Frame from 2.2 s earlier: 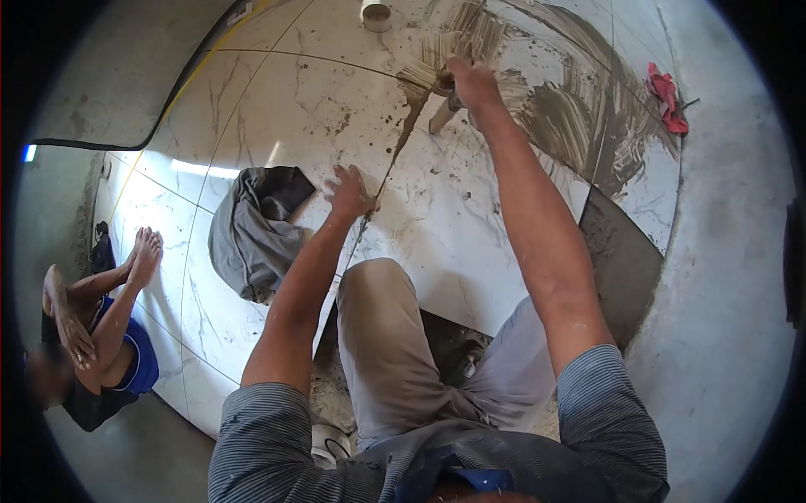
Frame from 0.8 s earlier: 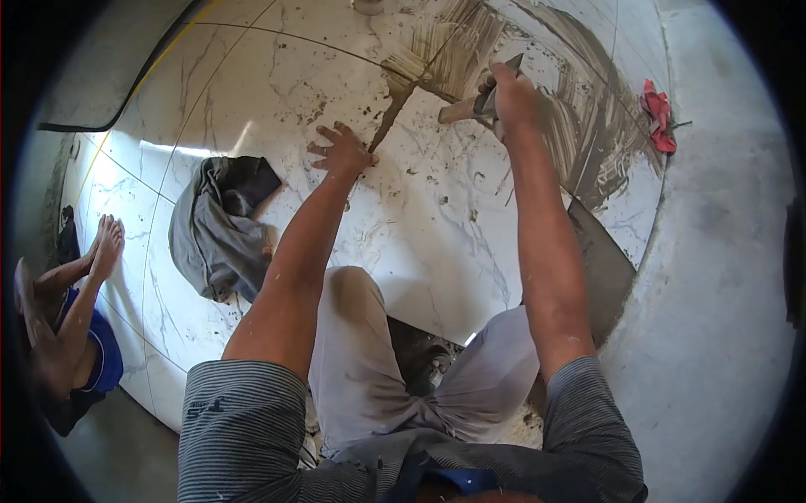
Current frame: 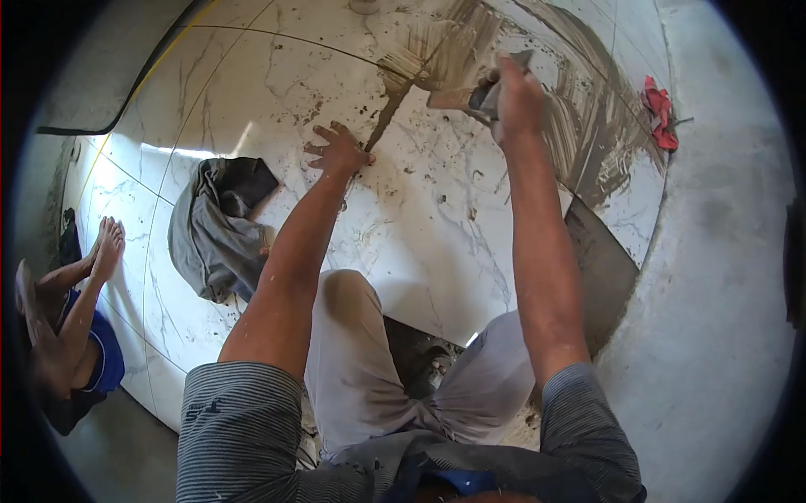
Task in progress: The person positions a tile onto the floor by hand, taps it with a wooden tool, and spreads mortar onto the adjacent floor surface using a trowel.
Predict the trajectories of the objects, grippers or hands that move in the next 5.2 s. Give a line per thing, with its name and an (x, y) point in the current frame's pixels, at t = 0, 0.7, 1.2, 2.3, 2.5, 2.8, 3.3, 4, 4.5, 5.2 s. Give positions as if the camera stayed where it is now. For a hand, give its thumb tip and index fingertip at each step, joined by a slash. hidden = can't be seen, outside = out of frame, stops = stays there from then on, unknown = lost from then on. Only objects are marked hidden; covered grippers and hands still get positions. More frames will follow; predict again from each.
wooden-handled trowel: (477, 98) (439, 128) (432, 156) (477, 231) (480, 257) (493, 271) (543, 255) (466, 230) (401, 253) (382, 242)
right hand: (496, 50)/(486, 68) (451, 75)/(444, 95) (448, 108)/(437, 116) (497, 194)/(486, 191) (502, 224)/(492, 222) (518, 245)/(517, 223) (575, 227)/(561, 233) (483, 194)/(473, 190) (403, 234)/(400, 208) (370, 238)/(381, 207)

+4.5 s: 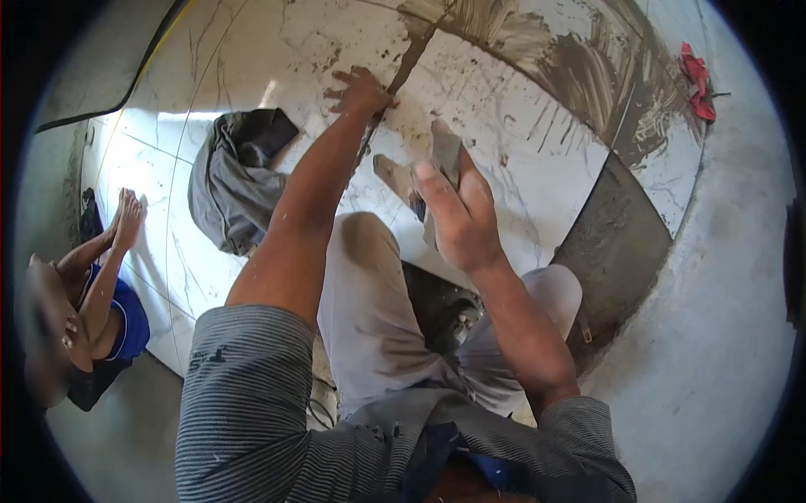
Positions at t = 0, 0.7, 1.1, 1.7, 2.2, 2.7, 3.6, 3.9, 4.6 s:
wooden-handled trowel: (422, 189) (402, 178) (404, 172) (396, 186) (385, 196) (397, 170) (439, 125) (462, 99) (489, 48)
right hand: (422, 165)/(421, 142) (387, 172)/(402, 143) (379, 182)/(398, 149) (378, 194)/(395, 159) (362, 207)/(387, 167) (374, 177)/(386, 161) (432, 95)/(428, 95) (463, 41)/(463, 60) outside/(501, 17)

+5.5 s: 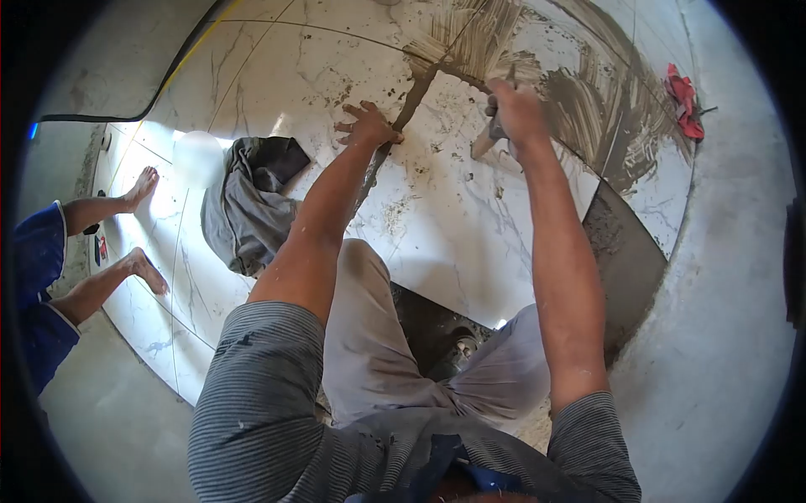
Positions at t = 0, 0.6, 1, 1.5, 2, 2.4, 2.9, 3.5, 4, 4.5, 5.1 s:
wooden-handled trowel: (495, 126) (517, 160) (514, 164) (530, 172) (501, 191) (518, 202) (557, 187) (519, 154) (489, 155) (469, 159) (449, 159)
left hand: (402, 137)/(363, 101) (325, 203)/(312, 188) (323, 234)/(315, 209) (343, 242)/(316, 204) (339, 234)/(320, 202) (338, 230)/(322, 202) (332, 228)/(324, 209) (325, 238)/(317, 205) (324, 236)/(319, 206) (331, 217)/(323, 199) (400, 163)/(406, 130)
right hand: (493, 76)/(492, 90) (530, 123)/(519, 136) (524, 126)/(512, 136) (554, 126)/(543, 139) (508, 147)/(508, 166) (527, 151)/(522, 165) (563, 151)/(565, 149) (528, 105)/(519, 122) (495, 106)/(489, 122) (474, 106)/(470, 134) (450, 111)/(458, 120)

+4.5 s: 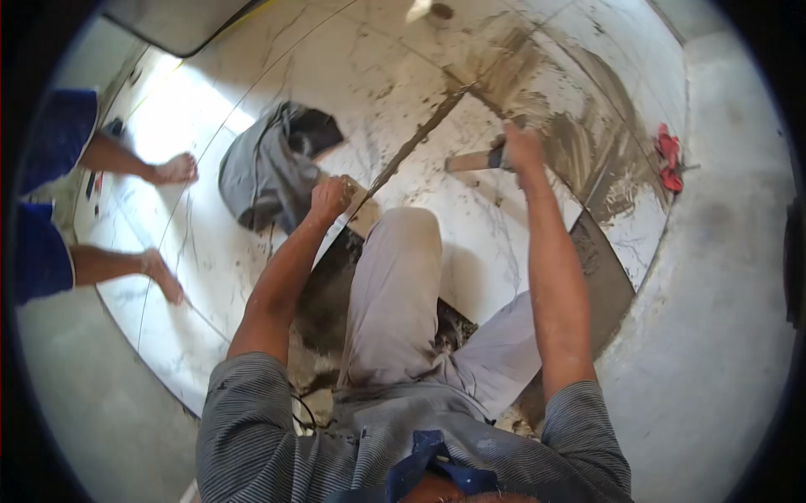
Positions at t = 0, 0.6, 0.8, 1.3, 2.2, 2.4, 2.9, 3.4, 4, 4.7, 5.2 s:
wooden-handled trowel: (495, 157) (478, 156) (508, 126) (511, 126) (523, 114) (529, 117) (525, 118) (525, 135) (586, 166) (602, 196) (586, 167)
left hand: (355, 191)/(349, 174) (423, 160)/(433, 134) (425, 159)/(436, 134) (427, 151)/(434, 133) (425, 152)/(431, 135) (426, 147)/(430, 131) (424, 152)/(429, 136) (426, 150)/(434, 134) (424, 146)/(430, 131) (423, 146)/(428, 132) (428, 148)/(435, 135)
right hand: (507, 119)/(498, 139) (488, 119)/(489, 129) (524, 94)/(519, 107) (528, 93)/(524, 107) (537, 88)/(532, 98) (540, 89)/(534, 98) (539, 91)/(532, 101) (544, 105)/(541, 119) (602, 138)/(594, 150) (621, 172)/(614, 181) (606, 142)/(597, 153)

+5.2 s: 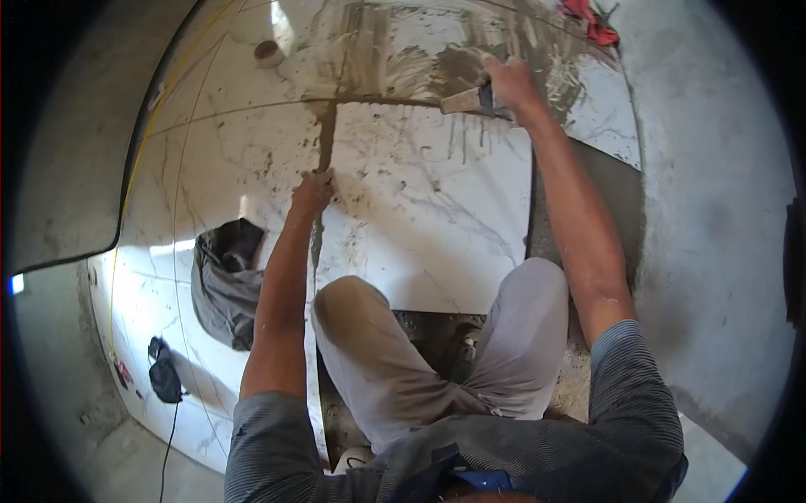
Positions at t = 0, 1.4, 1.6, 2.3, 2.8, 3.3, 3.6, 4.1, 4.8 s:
wooden-handled trowel: (484, 97) (468, 94) (489, 94) (527, 115) (540, 128) (541, 133) (534, 128) (551, 113) (533, 125)
left hand: (335, 185)/(334, 167) (331, 183)/(329, 165) (332, 185)/(329, 166) (332, 185)/(333, 169) (331, 184)/(331, 166) (335, 184)/(330, 166) (361, 182)/(357, 153) (432, 214)/(435, 168) (434, 212)/(436, 165)
right hand: (482, 53)/(486, 71) (465, 53)/(472, 72) (485, 53)/(492, 75) (527, 72)/(531, 93) (548, 91)/(545, 108) (549, 97)/(550, 112) (530, 87)/(535, 98) (554, 70)/(545, 87) (536, 87)/(537, 105)

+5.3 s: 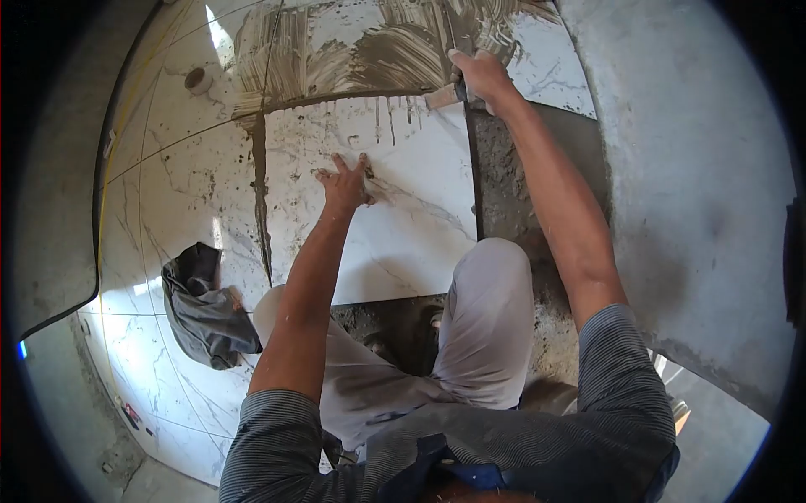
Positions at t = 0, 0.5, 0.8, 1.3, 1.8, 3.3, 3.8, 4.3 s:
wooden-handled trowel: (460, 91) (444, 93) (443, 93) (444, 96) (459, 128) (340, 119) (303, 135) (304, 130)
left hand: (369, 200)/(363, 151) (314, 190)/(304, 151) (256, 244)/(230, 215) (267, 242)/(234, 207) stops
right hand: (449, 48)/(455, 69) (424, 55)/(446, 68) (426, 58)/(431, 76) (428, 60)/(434, 76) (456, 87)/(457, 106) (320, 86)/(335, 96) (285, 101)/(298, 113) (287, 93)/(301, 106)

